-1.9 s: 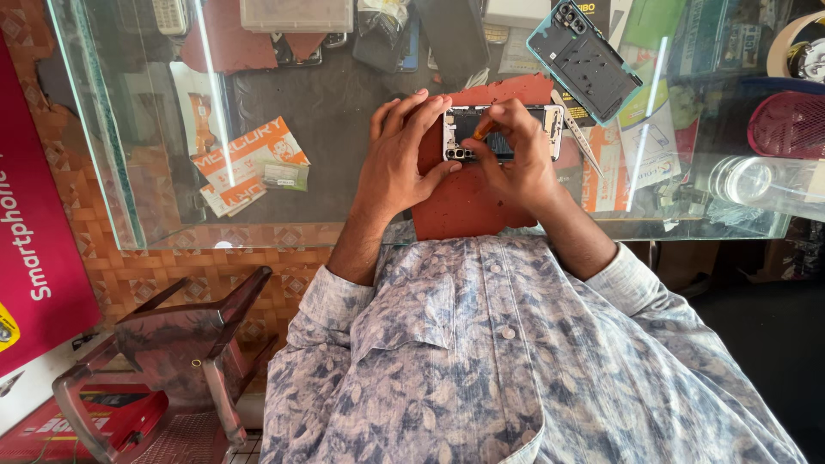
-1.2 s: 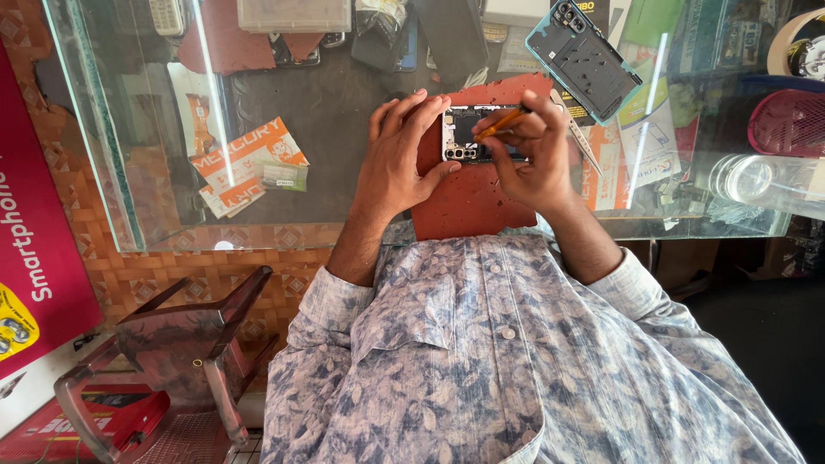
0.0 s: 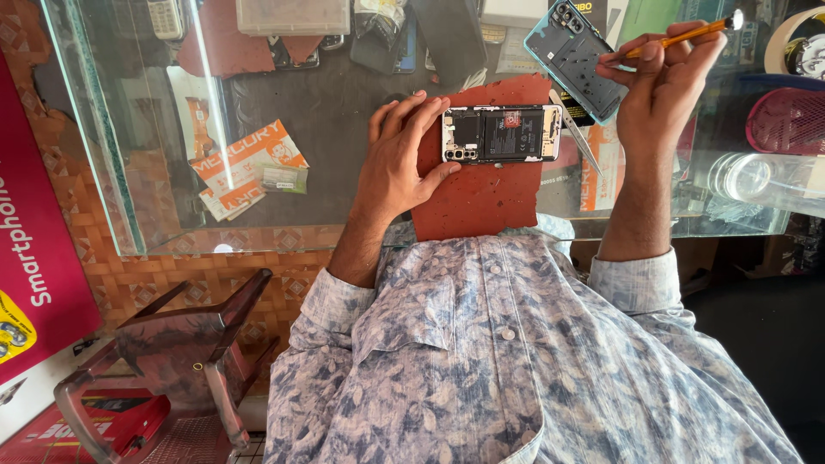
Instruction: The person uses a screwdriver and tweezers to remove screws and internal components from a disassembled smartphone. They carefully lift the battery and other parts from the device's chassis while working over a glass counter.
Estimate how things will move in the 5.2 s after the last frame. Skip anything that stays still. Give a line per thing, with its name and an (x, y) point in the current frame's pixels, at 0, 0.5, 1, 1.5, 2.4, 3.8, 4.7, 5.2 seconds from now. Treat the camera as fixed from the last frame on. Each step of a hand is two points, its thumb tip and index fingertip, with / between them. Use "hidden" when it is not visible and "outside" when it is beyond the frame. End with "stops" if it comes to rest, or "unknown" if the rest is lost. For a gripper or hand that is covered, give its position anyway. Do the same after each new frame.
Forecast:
orange screwdriver: (677, 39) (504, 121) (477, 132) (469, 134) (476, 128) (466, 131) (598, 71) (669, 47)
left hand: (460, 169)/(440, 100) (464, 167)/(440, 99) (463, 166)/(441, 99) (461, 168)/(440, 100) (463, 167)/(440, 99) (458, 165)/(443, 98) (462, 166)/(441, 99) (446, 149)/(439, 100)
right hand: (657, 43)/(668, 35) (494, 133)/(539, 89) (472, 144)/(493, 118) (462, 145)/(479, 115) (470, 140)/(488, 110) (456, 141)/(470, 106) (575, 79)/(641, 37) (645, 49)/(662, 39)

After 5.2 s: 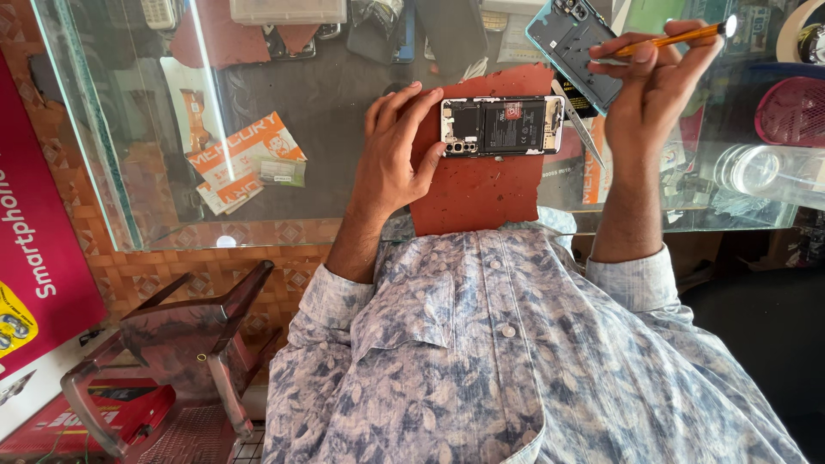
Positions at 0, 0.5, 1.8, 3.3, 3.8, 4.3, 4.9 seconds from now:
orange screwdriver: (670, 40) (636, 56) (498, 105) (516, 97) (511, 100) stops
left hand: (442, 145)/(435, 95) (440, 141)/(438, 96) (447, 151)/(439, 94) (448, 122)/(430, 134) (439, 122)/(427, 131) (451, 129)/(434, 133) (431, 132)/(428, 128)
right hand: (646, 42)/(664, 31) (611, 58)/(630, 43) (481, 114)/(487, 99) (503, 101)/(513, 92) (497, 105)/(507, 94) stops

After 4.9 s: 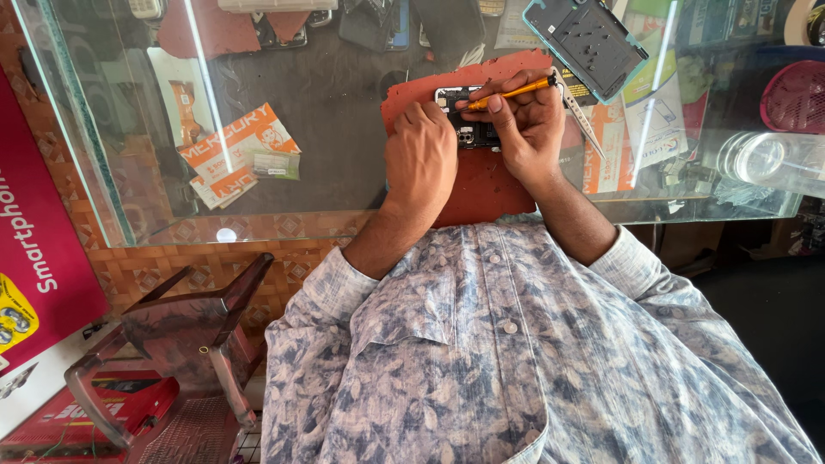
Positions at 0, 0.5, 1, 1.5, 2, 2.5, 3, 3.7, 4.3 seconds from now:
orange screwdriver: (509, 94) (512, 93) (510, 93) (509, 93) (507, 93) (493, 95) (477, 91) (480, 88) (441, 125)
left hand: (430, 127)/(428, 123) (424, 112)/(409, 125) (448, 123)/(428, 125) (437, 113)/(426, 123) (439, 118)/(425, 126) (438, 137)/(411, 82) (459, 160)/(420, 74) (457, 159)/(422, 77) (449, 159)/(420, 80)
right hand: (495, 99)/(507, 87) (497, 100)/(507, 88) (497, 100)/(507, 86) (496, 100)/(506, 87) (493, 101)/(503, 88) (475, 110)/(527, 64) (463, 107)/(502, 74) (467, 105)/(504, 62) (449, 136)/(445, 127)

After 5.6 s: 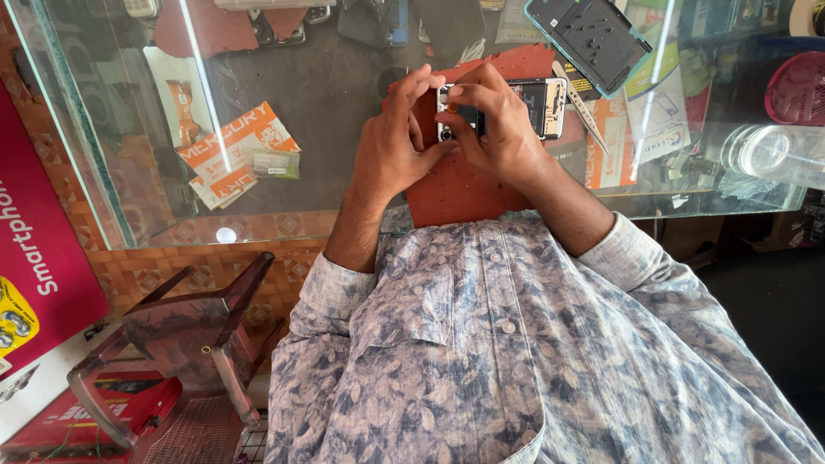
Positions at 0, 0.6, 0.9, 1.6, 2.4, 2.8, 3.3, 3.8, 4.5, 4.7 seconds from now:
orange screwdriver: (451, 103) (452, 108) (456, 101) (639, 11) (612, 65) (471, 133) (453, 151) (450, 150) (462, 137) (462, 138)
left hand: (452, 149)/(421, 69) (457, 151)/(421, 70) (460, 150)/(422, 70) (458, 152)/(422, 73) (437, 150)/(420, 73) stops
right hand: (441, 111)/(449, 83) (450, 118)/(446, 90) (461, 114)/(466, 81) (625, 12)/outside (587, 69)/(658, 33) (465, 146)/(489, 121) (463, 154)/(475, 157) (460, 158)/(441, 148) (451, 146)/(454, 121) (445, 149)/(451, 141)

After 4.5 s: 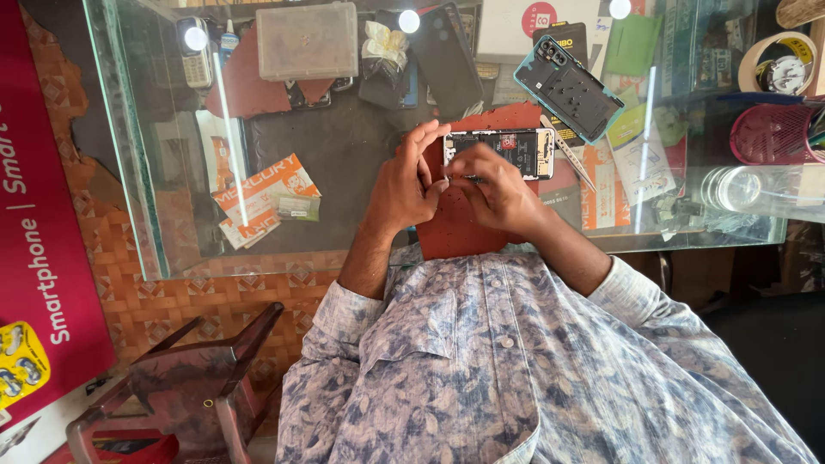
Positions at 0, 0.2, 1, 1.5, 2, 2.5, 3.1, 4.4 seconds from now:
orange screwdriver: (462, 174) (461, 175) (477, 162) (473, 167) (477, 167) (464, 171) (492, 153) (436, 178)
left hand: (442, 184)/(431, 124) (441, 186)/(433, 126) (445, 185)/(436, 125) (445, 187)/(438, 127) (445, 187)/(439, 128) (447, 185)/(439, 128) (446, 185)/(440, 127) (401, 143)/(386, 121)
right hand: (452, 183)/(453, 161) (447, 186)/(452, 177) (479, 171)/(491, 144) (468, 181)/(482, 149) (470, 181)/(487, 153) (458, 180)/(461, 159) (493, 165)/(511, 121) (456, 182)/(446, 162)

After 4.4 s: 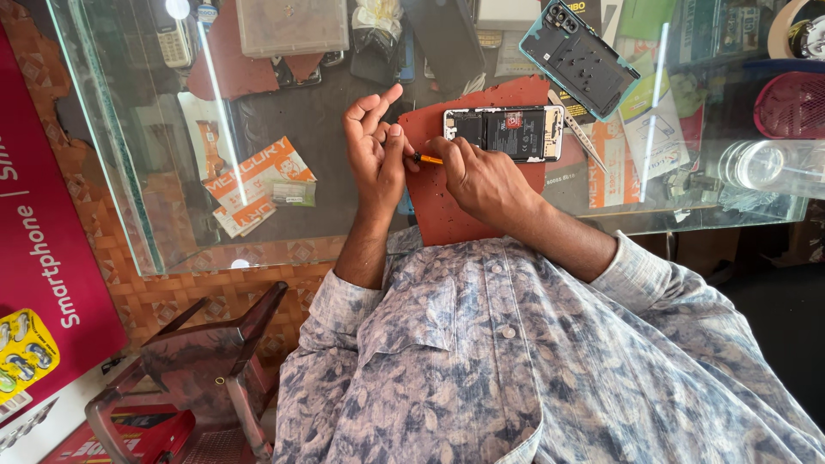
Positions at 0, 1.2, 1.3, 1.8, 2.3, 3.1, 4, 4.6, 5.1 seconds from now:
orange screwdriver: (433, 160) (433, 158) (433, 158) (521, 109) (589, 127) (549, 122) (570, 149) (560, 196) (506, 187)
opened smartphone with exposed battery: (503, 134) (503, 134) (503, 134) (499, 128) (505, 158) (485, 135) (508, 178) (497, 181) (465, 157)
left hand: (395, 124)/(378, 100) (399, 122)/(383, 100) (399, 122)/(383, 100) (458, 173)/(448, 113) (465, 207)/(449, 171) (474, 205)/(444, 135) (443, 197)/(443, 167) (429, 171)/(426, 167) (432, 153)/(428, 153)
right hand: (454, 164)/(443, 142) (454, 163)/(444, 139) (453, 161)/(444, 142) (523, 124)/(522, 108) (564, 153)/(580, 115) (527, 136)/(539, 118) (546, 165)/(557, 149) (549, 180)/(562, 192) (515, 179)/(507, 164)

